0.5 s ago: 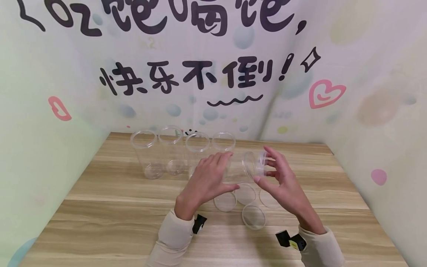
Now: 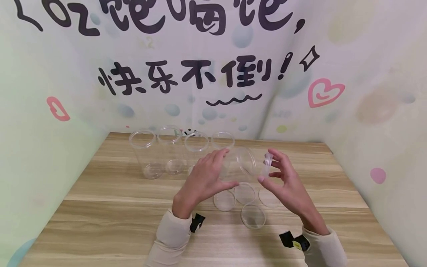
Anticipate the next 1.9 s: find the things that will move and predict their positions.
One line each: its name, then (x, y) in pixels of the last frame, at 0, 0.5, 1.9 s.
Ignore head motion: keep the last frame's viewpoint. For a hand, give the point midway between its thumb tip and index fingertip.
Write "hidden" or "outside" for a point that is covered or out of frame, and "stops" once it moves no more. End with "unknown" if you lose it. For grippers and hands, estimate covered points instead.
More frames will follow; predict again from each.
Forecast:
clear plastic cup: (225, 165) (221, 162) (207, 166)
clear plastic lid: (267, 166) (267, 173) (277, 195)
left hand: (233, 168) (228, 162) (209, 159)
right hand: (262, 164) (264, 170) (276, 193)

